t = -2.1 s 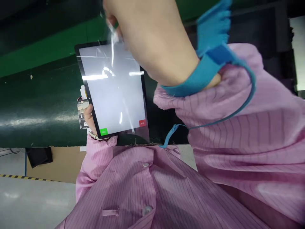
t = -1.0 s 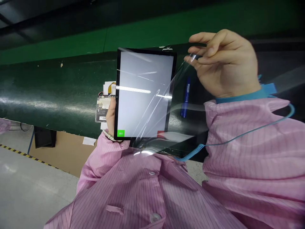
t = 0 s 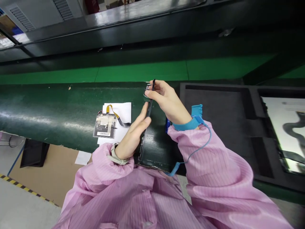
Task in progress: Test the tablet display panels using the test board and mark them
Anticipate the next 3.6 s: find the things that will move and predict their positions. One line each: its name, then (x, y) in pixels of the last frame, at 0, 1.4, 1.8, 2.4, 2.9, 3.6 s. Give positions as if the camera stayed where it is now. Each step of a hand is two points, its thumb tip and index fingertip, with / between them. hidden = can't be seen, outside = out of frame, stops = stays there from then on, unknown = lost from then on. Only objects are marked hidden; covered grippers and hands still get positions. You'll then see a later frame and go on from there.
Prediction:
tablet display panel: (148, 118) (148, 124) (146, 124) stops
left hand: (147, 119)/(149, 104) (112, 135)/(114, 129) (117, 117)/(119, 110) (123, 119)/(116, 124) (118, 118)/(117, 122) (120, 122)/(109, 106)
right hand: (144, 92)/(147, 85) (166, 104)/(162, 98) (159, 105)/(156, 100) (141, 113)/(141, 107) (123, 123)/(122, 124) (146, 103)/(144, 107)

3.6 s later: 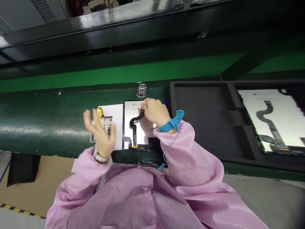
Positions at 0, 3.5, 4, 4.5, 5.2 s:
tablet display panel: (141, 125) (100, 63) stops
tablet display panel: (274, 121) hidden (141, 122) (144, 122) (140, 119)
orange flex cable of the test board: (100, 113) (100, 113) (105, 117) (100, 112) (94, 101)
left hand: (117, 124)/(105, 110) (127, 132)/(146, 127) (103, 114)/(110, 112) (103, 105)/(107, 106) (98, 103)/(107, 109)

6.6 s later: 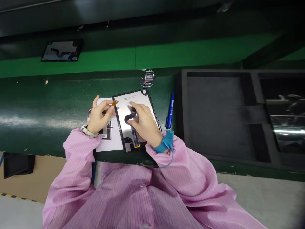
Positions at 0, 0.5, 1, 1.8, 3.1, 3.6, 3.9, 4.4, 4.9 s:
tablet display panel: (136, 120) (136, 120) (136, 120) (136, 120) (138, 120) (140, 118) (135, 115) (108, 124) (102, 115)
orange flex cable of the test board: (113, 104) (117, 113) (118, 118) hidden (105, 113) (105, 113) (105, 113) hidden hidden
left hand: (115, 107)/(115, 108) (118, 110)/(114, 116) (122, 116)/(116, 121) (121, 116)/(115, 122) (111, 137)/(110, 128) (130, 147)/(126, 131) (121, 144)/(119, 133) (100, 119)/(101, 108) (78, 123)/(91, 118)
right hand: (130, 120)/(128, 103) (131, 108)/(123, 119) (122, 118)/(125, 124) (121, 118)/(125, 124) (155, 144)/(158, 130) (156, 144)/(161, 130) (152, 151)/(156, 137) (112, 161)/(110, 133) (137, 133)/(138, 111)

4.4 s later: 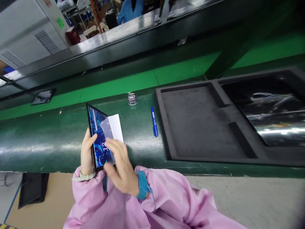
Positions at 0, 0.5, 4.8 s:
tablet display panel: (101, 137) (98, 131) hidden
left hand: (95, 134)/(97, 126) (81, 138)/(91, 133) unknown
right hand: (103, 164)/(102, 143) (123, 142)/(126, 125) (158, 182)/(157, 196)

